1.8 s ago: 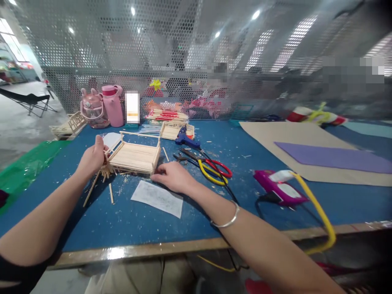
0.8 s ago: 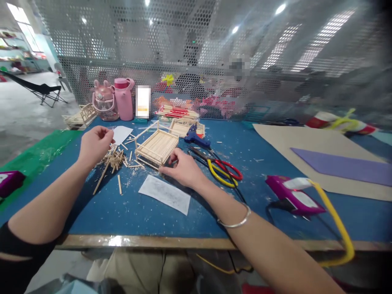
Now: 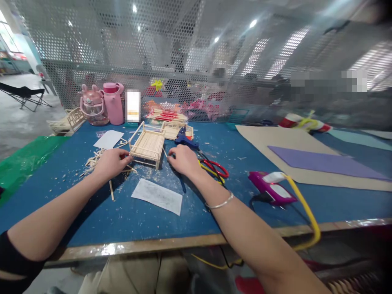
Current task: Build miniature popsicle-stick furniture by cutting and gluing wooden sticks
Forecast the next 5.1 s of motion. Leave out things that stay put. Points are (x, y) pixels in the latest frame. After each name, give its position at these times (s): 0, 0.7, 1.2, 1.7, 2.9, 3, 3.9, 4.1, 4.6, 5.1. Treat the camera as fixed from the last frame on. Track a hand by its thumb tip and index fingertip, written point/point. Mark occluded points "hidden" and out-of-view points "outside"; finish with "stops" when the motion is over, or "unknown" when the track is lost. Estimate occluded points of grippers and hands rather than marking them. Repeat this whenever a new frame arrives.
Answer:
short thin wooden stick: (165, 152) (173, 154) (168, 165) (173, 150) (156, 160) (156, 159) (153, 153) (155, 172) (158, 177) (158, 177)
long thin wooden stick: (93, 188) (93, 188) (93, 188) (93, 188) (93, 188) (93, 188) (93, 188) (93, 188) (72, 190) (82, 150)
left hand: (132, 156)/(131, 158) (136, 165)/(135, 170) (135, 161)/(133, 166) (140, 169)/(135, 164) (144, 160)/(141, 164) (144, 161)/(141, 164) (138, 153)/(139, 151) (114, 146)/(114, 146) (101, 178)/(91, 179) (95, 156)/(95, 161)
right hand: (170, 156)/(170, 156) (180, 145)/(180, 147) (173, 163)/(171, 161) (181, 151)/(177, 153) (181, 161)/(170, 148) (185, 160)/(175, 149) (162, 159)/(162, 160) (163, 171)/(164, 174) (167, 162)/(168, 149) (164, 155)/(165, 149)

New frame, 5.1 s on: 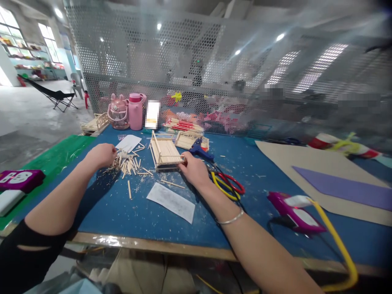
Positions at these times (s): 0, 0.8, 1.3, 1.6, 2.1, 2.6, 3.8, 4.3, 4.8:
long thin wooden stick: (116, 152) (134, 146) (152, 153) (164, 172) (167, 172) (170, 160) (167, 160) (169, 173) (168, 175)
left hand: (117, 157)/(116, 161) (128, 147)/(131, 146) (143, 153)/(144, 152) (153, 171)/(153, 171) (155, 170)/(152, 169) (149, 161)/(153, 155) (153, 158)/(153, 159) (171, 174)/(172, 172) (167, 176)/(166, 182)
right hand: (179, 164)/(180, 157) (177, 166)/(176, 153) (182, 163)/(185, 150) (175, 173)/(171, 177) (179, 172)/(176, 176) (188, 165)/(184, 165) (179, 161)/(179, 163) (169, 173)/(169, 176) (171, 175)/(164, 166)

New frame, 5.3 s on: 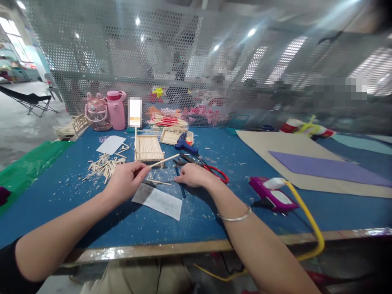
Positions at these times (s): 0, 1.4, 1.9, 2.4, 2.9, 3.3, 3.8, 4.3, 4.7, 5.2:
long thin wooden stick: (163, 162) (138, 136) (152, 145) (152, 148) (152, 149) (140, 160) (157, 179) (155, 177) (154, 167) (151, 158)
blue-handled cutting pliers: (181, 176) (176, 159) (165, 167) (158, 171) (157, 172) (162, 163) (182, 168) hidden hidden hidden
left hand: (149, 168)/(148, 175) (134, 152)/(135, 166) (143, 160)/(144, 171) (146, 165)/(144, 176) (145, 163)/(141, 175) (148, 161)/(142, 174) (150, 181)/(159, 163) (149, 179)/(156, 160) (143, 164)/(146, 159) (140, 162)/(141, 156)
right hand: (176, 178)/(186, 184) (183, 174)/(168, 151) (176, 181)/(159, 159) (166, 183)/(155, 163) (167, 179)/(157, 157) (168, 174)/(161, 154) (180, 176)/(190, 169) (160, 177)/(157, 177) (160, 167)/(161, 168) (162, 158)/(161, 161)

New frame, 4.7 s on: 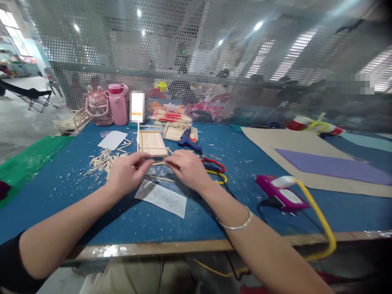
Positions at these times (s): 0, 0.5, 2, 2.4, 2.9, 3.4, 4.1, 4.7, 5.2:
long thin wooden stick: (158, 163) (154, 154) (152, 152) (152, 152) (150, 154) (153, 163) (152, 158) (158, 164) (148, 160)
blue-handled cutting pliers: hidden hidden hidden hidden hidden hidden (189, 143) (182, 147) (166, 163)
left hand: (146, 160)/(150, 154) (143, 157)/(144, 152) (138, 150)/(140, 157) (138, 151)/(140, 156) (138, 153)/(138, 157) (149, 160)/(152, 169) (152, 162)/(155, 172) (158, 167)/(157, 180) (152, 159)/(154, 168)
right hand: (164, 163)/(164, 164) (165, 154)/(165, 157) (164, 155)/(162, 153) (165, 155)/(163, 153) (160, 160)/(158, 154) (158, 171)/(161, 169) (194, 153)/(198, 157) (179, 181)/(159, 151) (179, 178)/(162, 154)

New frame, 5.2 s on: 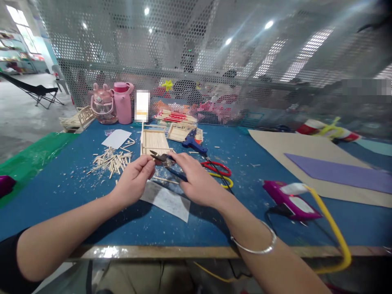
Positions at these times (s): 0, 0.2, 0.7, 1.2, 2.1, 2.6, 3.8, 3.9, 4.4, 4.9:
long thin wooden stick: (152, 161) (152, 161) (150, 161) (152, 158) (157, 161) (157, 153) (164, 166) (161, 169) (161, 165) (156, 160)
blue-handled cutting pliers: (170, 165) (169, 165) (164, 165) (199, 144) hidden hidden hidden hidden hidden hidden
left hand: (156, 160)/(157, 170) (157, 162)/(158, 171) (153, 158)/(155, 171) (151, 158)/(154, 167) (148, 153)/(144, 156) (144, 155)/(146, 151) (159, 171)/(164, 169) (159, 172)/(164, 172) (150, 161)/(155, 153) (146, 154)/(153, 152)
right hand: (183, 181)/(166, 155) (183, 180)/(165, 157) (177, 170)/(168, 151) (198, 158)/(198, 147) (168, 166)/(163, 166) (171, 155)/(169, 156) (167, 169)/(164, 169) (165, 172)/(161, 171) (174, 164)/(170, 165) (164, 168)/(166, 169)

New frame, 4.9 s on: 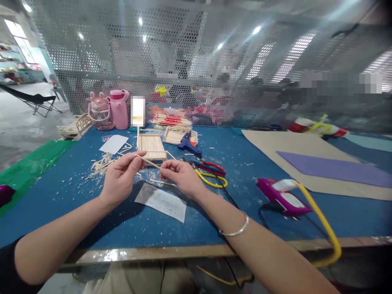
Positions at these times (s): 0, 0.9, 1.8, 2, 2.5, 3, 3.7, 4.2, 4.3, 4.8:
long thin wooden stick: (151, 163) (148, 164) (167, 193) (172, 202) (148, 162) (147, 165) (148, 168) (148, 167) (149, 167) (143, 158)
blue-handled cutting pliers: hidden (191, 174) (167, 157) (173, 160) (167, 168) (165, 169) (163, 173) (159, 172) (159, 172) (194, 164)
left hand: (141, 158)/(148, 155) (147, 165)/(151, 171) (168, 193)/(168, 205) (170, 198)/(170, 209) (148, 164)/(153, 172) (150, 166)/(154, 175) (152, 170)/(154, 177) (150, 166)/(144, 183) (151, 167)/(145, 182) (146, 160)/(149, 167)
right hand: (159, 171)/(161, 171) (192, 178)/(194, 180) (171, 185)/(160, 164) (178, 196)/(153, 168) (178, 183)/(161, 154) (176, 184)/(158, 158) (172, 186)/(158, 163) (170, 181)/(162, 160) (170, 181)/(161, 160) (193, 173)/(185, 166)

